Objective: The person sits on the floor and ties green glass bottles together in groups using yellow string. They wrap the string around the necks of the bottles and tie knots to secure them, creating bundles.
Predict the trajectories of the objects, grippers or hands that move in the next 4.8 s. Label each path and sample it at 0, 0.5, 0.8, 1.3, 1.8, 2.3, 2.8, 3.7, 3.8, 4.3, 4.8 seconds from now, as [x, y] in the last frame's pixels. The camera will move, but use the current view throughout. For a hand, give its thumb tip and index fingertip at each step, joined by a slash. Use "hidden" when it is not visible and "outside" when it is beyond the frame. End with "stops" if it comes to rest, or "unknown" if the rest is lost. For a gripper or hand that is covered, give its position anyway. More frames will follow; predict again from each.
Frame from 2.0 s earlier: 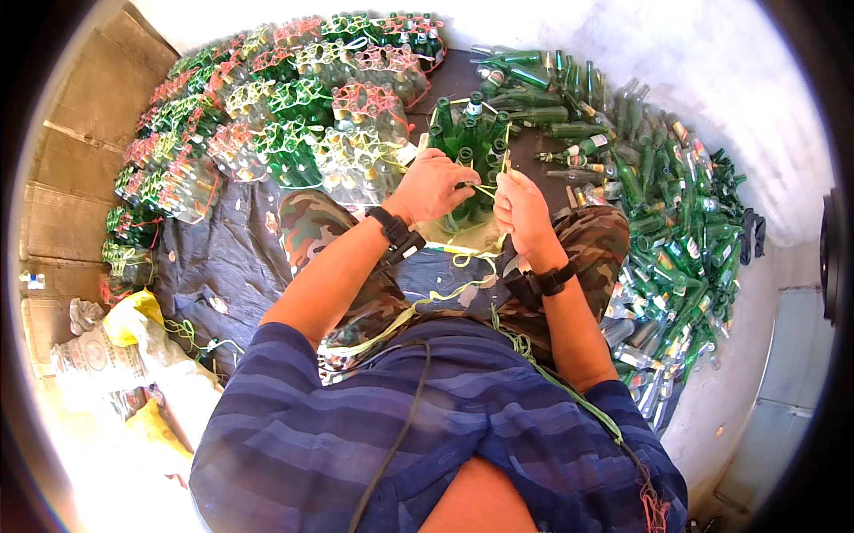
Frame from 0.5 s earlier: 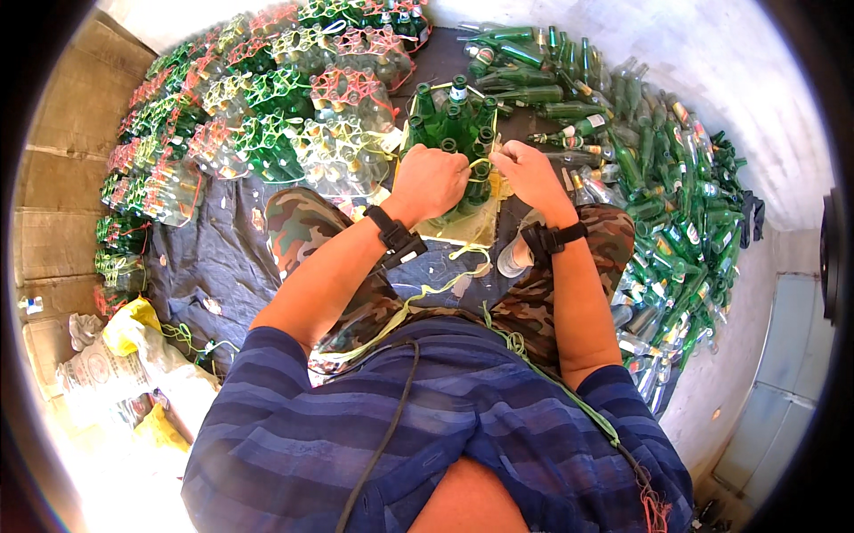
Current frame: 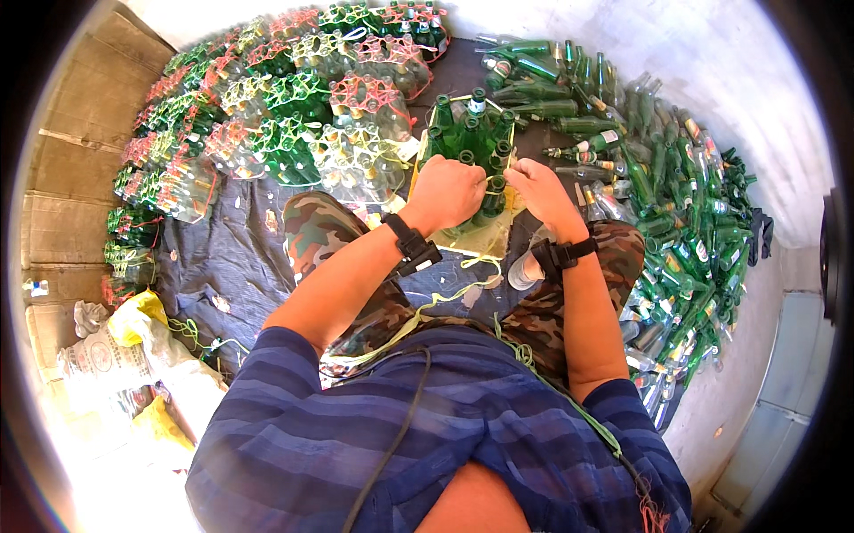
yellow string: [495, 177] [496, 180] [496, 180] [496, 179] [487, 184] [484, 184] [483, 182] [478, 189] [479, 187] stops
left hand: [483, 184]/[469, 191] [482, 184]/[468, 190] [482, 186]/[471, 191] [480, 193]/[475, 187] [463, 204]/[442, 139] [463, 205]/[420, 158] [466, 198]/[418, 143] [424, 167]/[424, 115] [425, 167]/[437, 122] [465, 190]/[474, 170] [459, 190]/[460, 190]
right hand: [508, 173]/[513, 180] [511, 178]/[510, 184] [508, 181]/[504, 183] [507, 182]/[504, 178] [506, 178]/[505, 146] [505, 172]/[495, 140] [502, 173]/[491, 145] [471, 199]/[485, 171] [471, 202]/[486, 171] [470, 197]/[481, 169] [464, 192]/[481, 165]

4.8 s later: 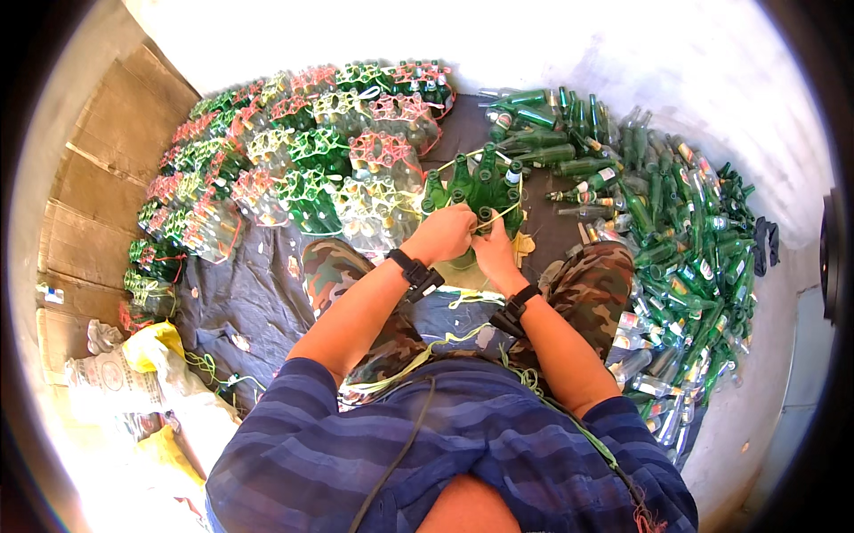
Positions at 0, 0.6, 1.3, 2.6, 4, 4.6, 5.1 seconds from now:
yellow string: [483, 224] [484, 229] [492, 226] [489, 220] [466, 224] stops
left hand: [468, 231]/[468, 232] [466, 236]/[467, 236] [468, 240]/[462, 239] [469, 225]/[467, 221] [442, 194]/[442, 193] [448, 185]/[445, 185] [456, 184]/[463, 184]
right hand: [473, 234]/[487, 209] [477, 234]/[489, 212] [480, 234]/[490, 214] [486, 231]/[497, 218] [476, 234]/[472, 242] [474, 232]/[468, 237] [472, 234]/[465, 229]

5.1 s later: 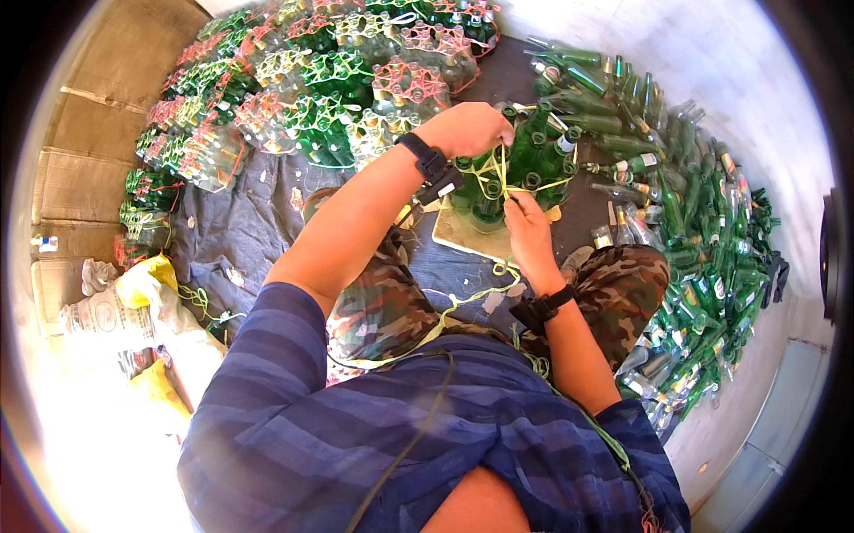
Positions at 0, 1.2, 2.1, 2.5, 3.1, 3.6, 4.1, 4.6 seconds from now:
yellow string: [504, 187] [505, 190] [504, 194] [509, 195] [512, 195] [515, 195] [524, 194] [532, 181]
left hand: [498, 141]/[506, 143] [505, 144]/[512, 149] [501, 146]/[508, 148] [509, 202]/[517, 175] [504, 199]/[510, 182] [506, 196]/[506, 185] [514, 194]/[514, 186] [521, 193]/[519, 184]
right hand: [507, 203]/[500, 195] [508, 204]/[503, 194] [512, 212]/[504, 211] [511, 213]/[508, 216] [521, 214]/[517, 221] [527, 217]/[522, 223] [539, 209]/[532, 215] [548, 175]/[547, 178]

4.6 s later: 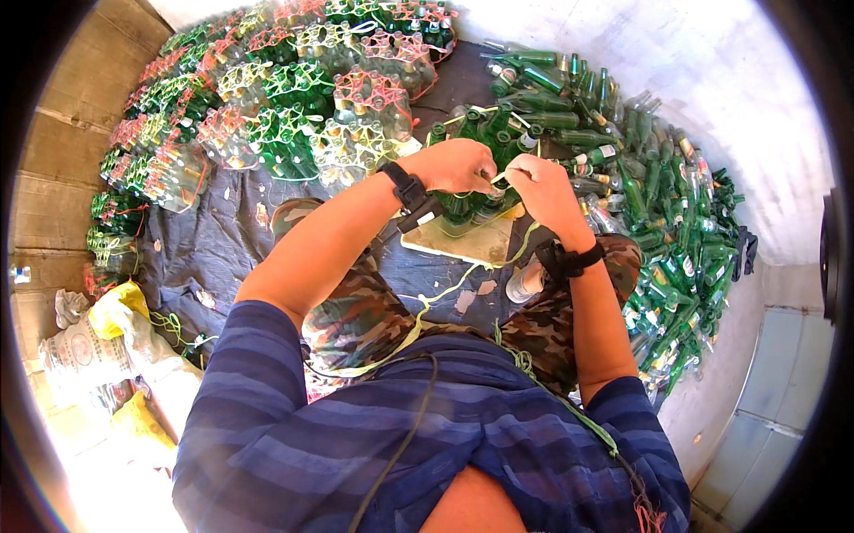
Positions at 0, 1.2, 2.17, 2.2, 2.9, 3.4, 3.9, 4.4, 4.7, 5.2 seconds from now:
left hand: [488, 191]/[485, 182] [488, 181]/[498, 173] [489, 192]/[501, 175] [491, 193]/[501, 176] [496, 191]/[499, 173] [452, 141]/[449, 117] [435, 185]/[414, 161] [435, 178]/[418, 163] [432, 173]/[429, 157] [480, 159]/[478, 143]
right hand: [513, 171]/[513, 174] [519, 178]/[521, 178] [515, 189]/[516, 194] [515, 189]/[517, 193] [512, 184]/[514, 163] [512, 183]/[514, 162] [512, 183]/[514, 162] [516, 189]/[520, 168] stops

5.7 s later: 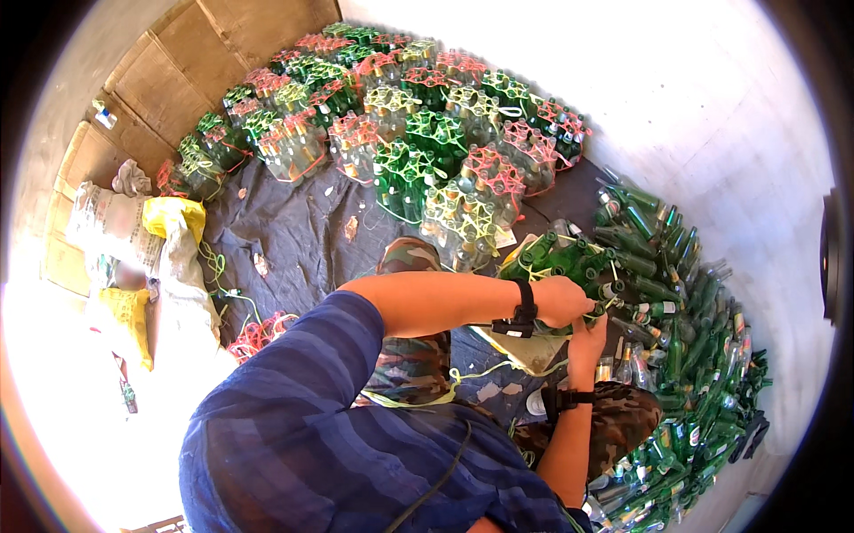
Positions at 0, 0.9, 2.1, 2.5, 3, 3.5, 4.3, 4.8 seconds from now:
yellow string: [587, 316] [577, 309] [574, 305] [572, 303] [571, 304] [568, 304] [572, 307] [584, 310]
left hand: [566, 315]/[574, 309] [570, 308]/[564, 298] [571, 266]/[570, 263] [585, 259]/[585, 257] [591, 261]/[593, 260] [589, 263]/[592, 260] [590, 260]/[594, 258] [571, 315]/[580, 301]
right hand: [578, 311]/[587, 305] [580, 317]/[591, 312] [574, 316]/[571, 323] [570, 317]/[567, 323] [570, 317]/[567, 319] [570, 321]/[565, 322] [576, 329]/[568, 335] [601, 317]/[593, 320]

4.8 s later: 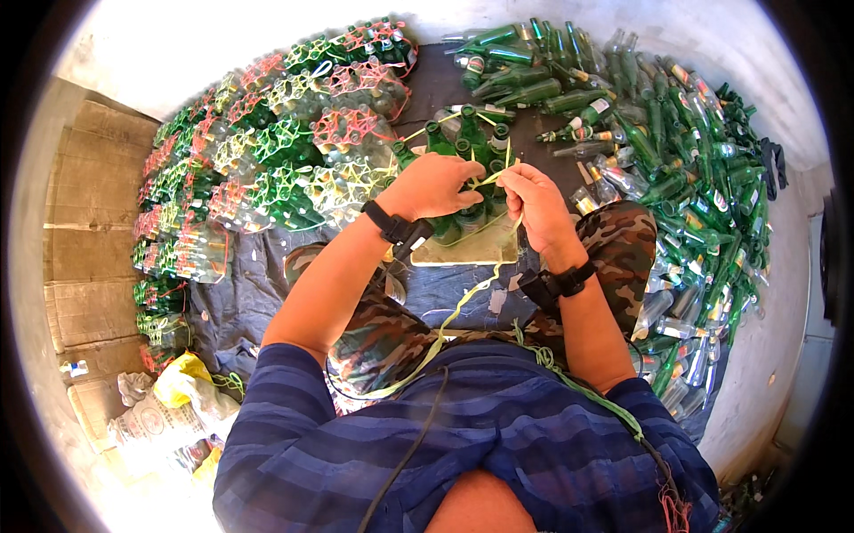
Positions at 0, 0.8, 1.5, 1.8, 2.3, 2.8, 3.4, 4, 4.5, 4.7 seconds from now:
yellow string: [486, 181] [489, 183] [494, 182] [495, 181] [503, 180] [506, 158] [497, 164] stops
left hand: [478, 196]/[479, 175] [475, 186]/[481, 178] [479, 183]/[480, 176] [480, 181]/[481, 175] [487, 183]/[484, 177] [487, 178]/[483, 176] [486, 169]/[478, 178] [487, 172]/[479, 175] [485, 182]/[483, 174] [484, 184]/[482, 173]
right hand: [506, 175]/[501, 184] [510, 166]/[513, 186] [513, 168]/[525, 189] [515, 166]/[528, 188] [528, 155]/[532, 176] [523, 129]/[524, 135] [509, 157]/[513, 160] [518, 158]/[519, 157] [515, 159]/[513, 160] [514, 158]/[512, 161]

